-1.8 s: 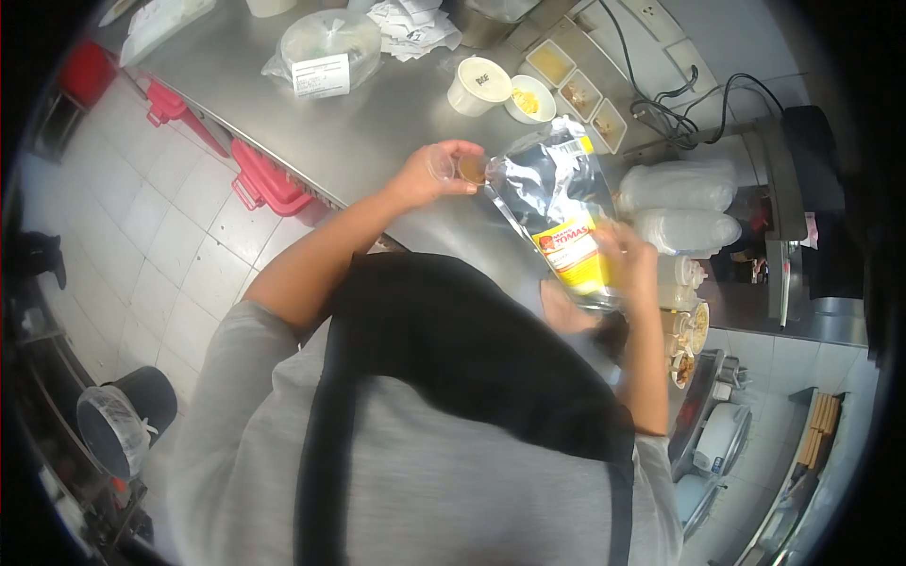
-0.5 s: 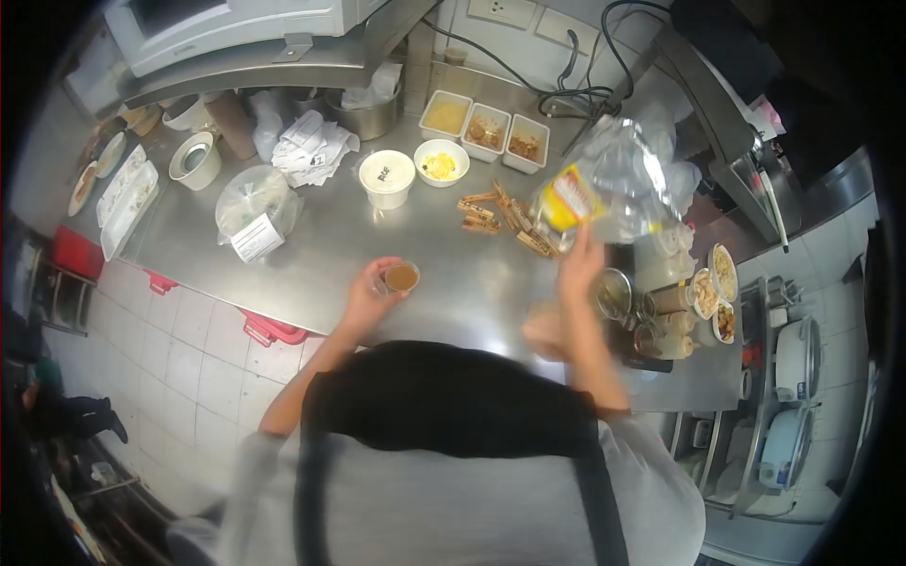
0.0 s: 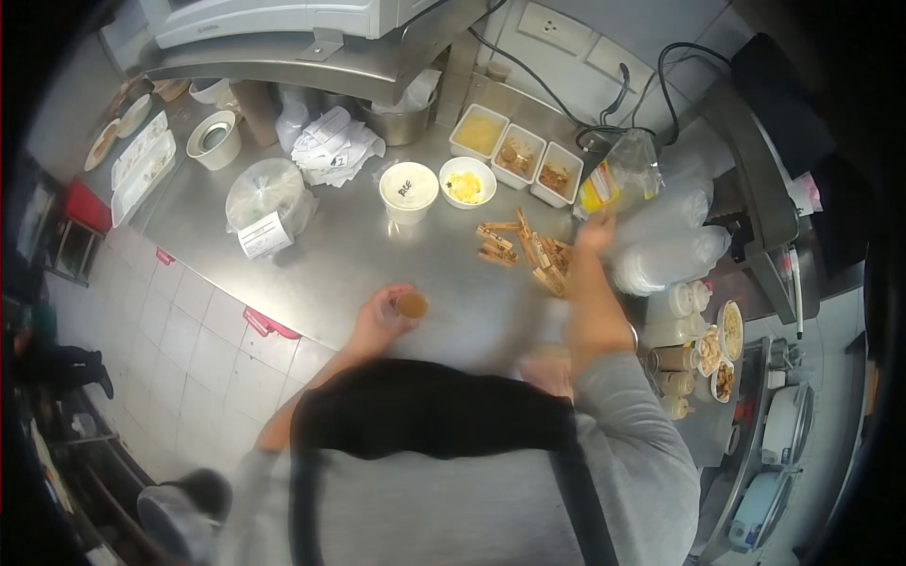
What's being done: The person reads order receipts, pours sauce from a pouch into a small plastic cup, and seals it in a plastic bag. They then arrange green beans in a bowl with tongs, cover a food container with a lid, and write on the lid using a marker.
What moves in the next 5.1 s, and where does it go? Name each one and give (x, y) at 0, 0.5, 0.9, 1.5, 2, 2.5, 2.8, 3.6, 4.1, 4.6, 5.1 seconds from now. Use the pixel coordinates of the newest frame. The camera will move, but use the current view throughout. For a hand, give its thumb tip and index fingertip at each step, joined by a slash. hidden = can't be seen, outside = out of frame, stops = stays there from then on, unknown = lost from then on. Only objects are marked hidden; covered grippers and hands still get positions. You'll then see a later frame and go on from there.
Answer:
small plastic sauce cup: (409, 304) (407, 308) (423, 291) (426, 292) (429, 306) (455, 308) stops
small clear plastic bag: hidden hidden hidden hidden hidden hidden hidden hidden (740, 278) (766, 324) (707, 406)
left hand: (415, 322)/(409, 288) (423, 310)/(413, 278) (419, 306)/(414, 279) (422, 292)/(419, 277) (430, 302)/(438, 296) (522, 364)/(531, 350) (532, 403)/(541, 389) (523, 407)/(528, 393) (541, 426)/(545, 410) (583, 433)/(595, 415) (696, 467)/(732, 466)
right hand: (601, 207)/(608, 208) (409, 319)/(410, 298) (434, 290)/(439, 278) (430, 290)/(432, 281) (511, 331)/(528, 299) (741, 356)/(751, 344) (713, 264)/(717, 255) (762, 268)/(760, 252) (756, 294)/(752, 304) (778, 355)/(775, 354) (733, 429)/(733, 430)

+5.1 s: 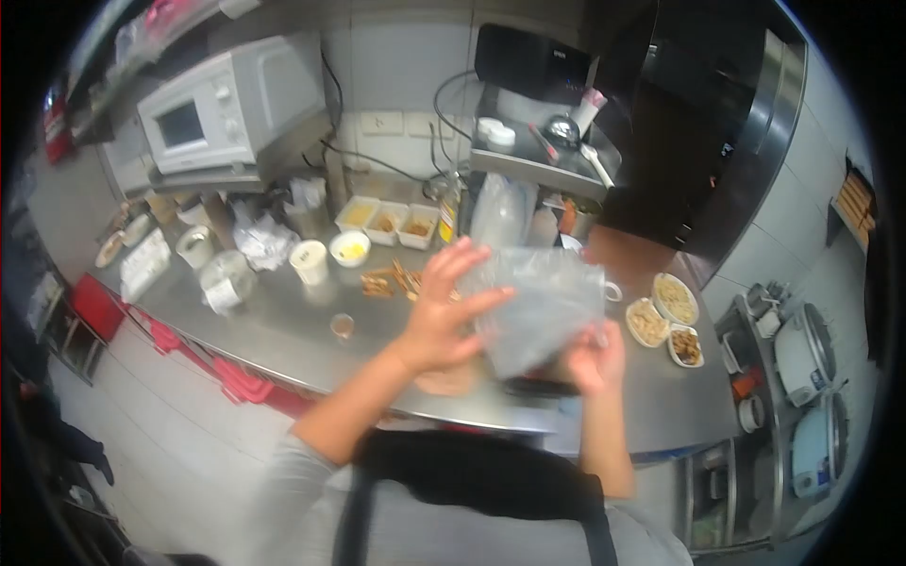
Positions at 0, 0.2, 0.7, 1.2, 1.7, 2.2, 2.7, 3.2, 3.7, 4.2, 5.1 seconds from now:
small plastic sauce cup: (343, 327) (343, 327) (343, 327) (343, 327) (343, 327) (343, 324) (302, 339) (313, 351) hidden hidden hidden
small clear plastic bag: (538, 304) (506, 331) (450, 339) (453, 357) (374, 371) (304, 342) (292, 340) (303, 341) (311, 353) (298, 331) (326, 350)
left hand: (487, 326)/(504, 290) (444, 335)/(470, 309) (448, 351)/(446, 344) (431, 371)/(425, 347) (354, 360)/(346, 338) (289, 356)/(288, 342) (287, 349)/(287, 336) (295, 350)/(300, 342) (300, 357)/(304, 352) (232, 295)/(245, 267) (325, 356)/(322, 346)
right hand: (605, 319)/(598, 317) (575, 324)/(567, 320) (471, 338)/(482, 298) (474, 356)/(482, 309) (402, 375)/(387, 352) (340, 337)/(336, 329) (298, 342)/(295, 337) (309, 347)/(317, 324) (318, 360)/(317, 339) (309, 368)/(312, 339) (331, 359)/(335, 356)

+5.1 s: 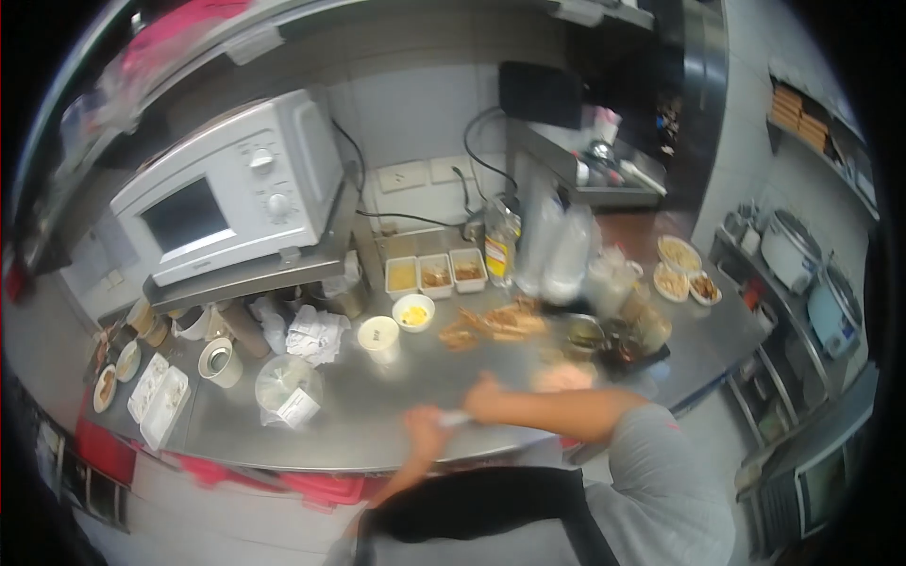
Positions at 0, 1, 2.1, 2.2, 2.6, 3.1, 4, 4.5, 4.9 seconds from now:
small clear plastic bag: (452, 419) (459, 408) (458, 407) (449, 409) (434, 411) (431, 420) (439, 439) (441, 454) (429, 430)
left hand: (450, 425)/(442, 417) (461, 427)/(450, 423) (444, 421)/(446, 414) (436, 414)/(436, 410) (426, 417)/(424, 408) (417, 429)/(420, 426) (432, 450)/(428, 449) (418, 431)/(423, 435) (416, 437)/(410, 431)
right hand: (466, 424)/(465, 419) (466, 422)/(460, 410) (453, 402)/(452, 399) (445, 404)/(444, 401) (427, 430)/(420, 409) (453, 405)/(449, 386) (431, 440)/(427, 422) (426, 437)/(426, 435) (433, 424)/(435, 423)

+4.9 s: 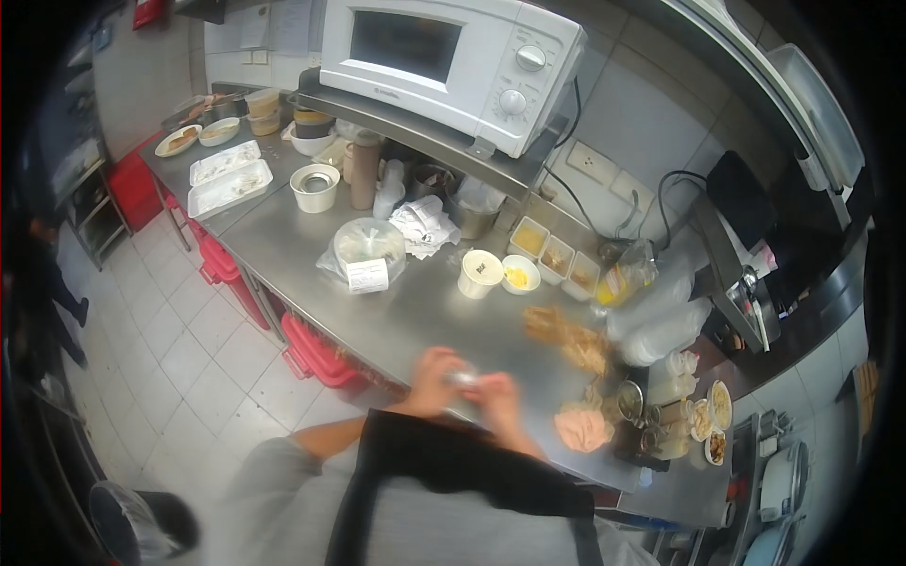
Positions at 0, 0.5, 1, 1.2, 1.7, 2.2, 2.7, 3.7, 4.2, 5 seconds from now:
small plastic sauce cup: hidden hidden hidden hidden hidden (542, 380) (542, 380) (542, 380) (546, 413) (543, 444)
small clear plastic bag: (463, 379) (471, 384) (474, 387) (481, 396) (519, 386) (554, 376) (554, 376) (554, 376) (553, 406) (547, 441)
red-handled scissors: hidden hidden hidden hidden hidden (715, 375) (754, 366) (619, 435) (584, 445) (568, 441)
left hand: (460, 379)/(460, 370) (469, 390)/(469, 378) (468, 395)/(470, 386) (479, 393)/(483, 386) (517, 408)/(518, 404) (573, 389)/(580, 364) (598, 424)/(595, 402) (571, 409)/(582, 392) (555, 409)/(573, 393) (553, 435)/(573, 418)
right hand: (480, 379)/(483, 380) (485, 380)/(487, 382) (493, 387)/(498, 372) (490, 401)/(494, 400) (545, 413)/(538, 430) (723, 366)/(720, 361) (747, 377)/(749, 375) (610, 459)/(615, 436) (588, 469)/(585, 444) (576, 465)/(568, 439)

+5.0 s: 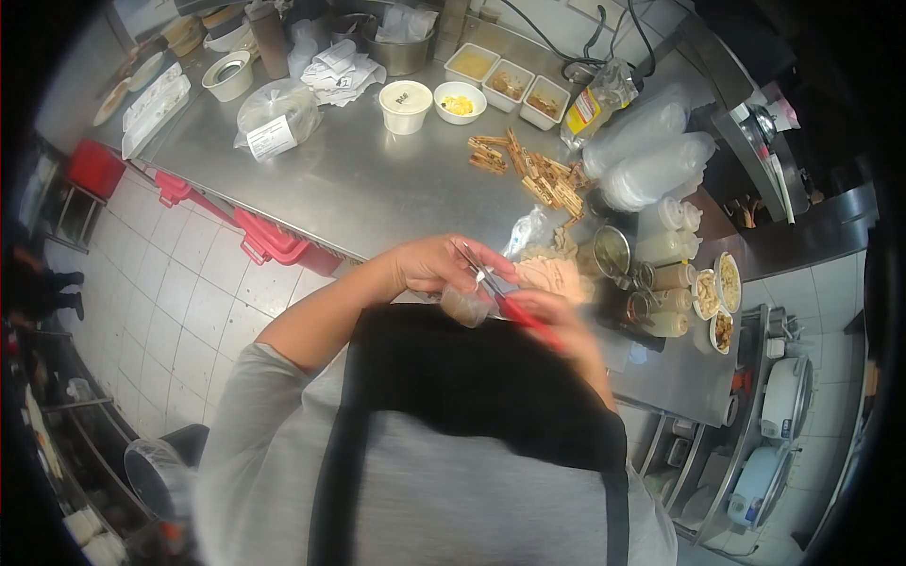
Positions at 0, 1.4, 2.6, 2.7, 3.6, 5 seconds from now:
small plastic sauce cup: (466, 303) (505, 230) hidden hidden (206, 127) hidden
small clear plastic bag: (469, 299) (506, 229) (479, 213) (477, 212) (206, 126) hidden
red-handled scissors: (507, 300) (707, 259) hidden hidden hidden hidden
left hand: (472, 290)/(508, 267) (459, 281)/(461, 276) (503, 253)/(516, 229) (471, 242)/(489, 219) (214, 128)/(186, 134) (334, 343)/(328, 319)
right hand: (519, 335)/(508, 297) (715, 250)/(718, 255) (525, 292)/(520, 280) (520, 288)/(517, 275) (515, 266)/(514, 260) (505, 388)/(502, 382)

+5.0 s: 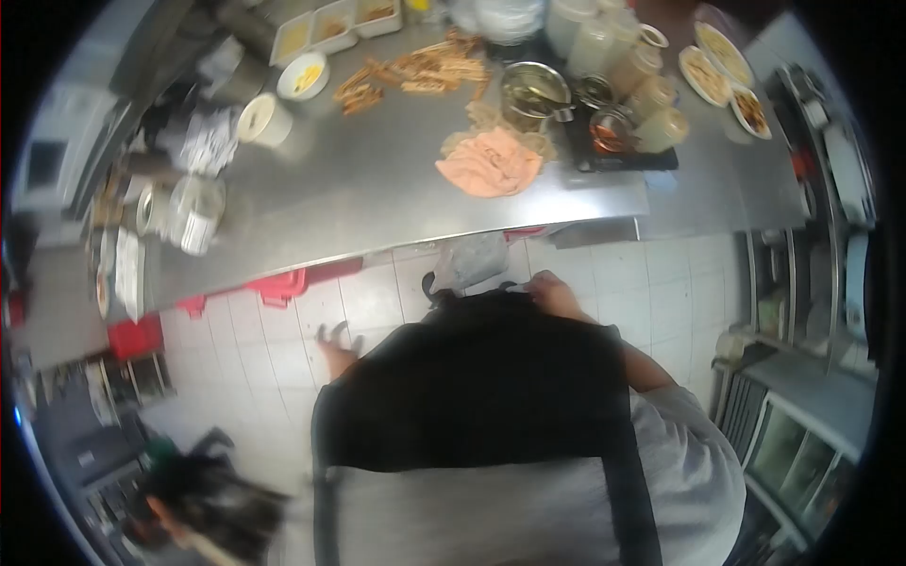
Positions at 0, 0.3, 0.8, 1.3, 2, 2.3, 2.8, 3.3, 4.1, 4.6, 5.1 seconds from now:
white order receipt: hidden hidden hidden hidden hidden hidden hidden hidden (36, 238) (43, 215) (37, 190)
white order receipt: hidden hidden hidden hidden hidden hidden hidden hidden (34, 245) (36, 245) (47, 220)
left hand: (357, 339)/(339, 323) (399, 390)/(388, 376) (360, 422)/(356, 416) (320, 395)/(316, 389) (273, 347)/(272, 344) (253, 353)/(252, 350) (98, 310)/(88, 299) unknown
right hand: (536, 293)/(529, 288) (481, 260)/(478, 257) (492, 254)/(492, 246) (336, 299)/(338, 275) unknown

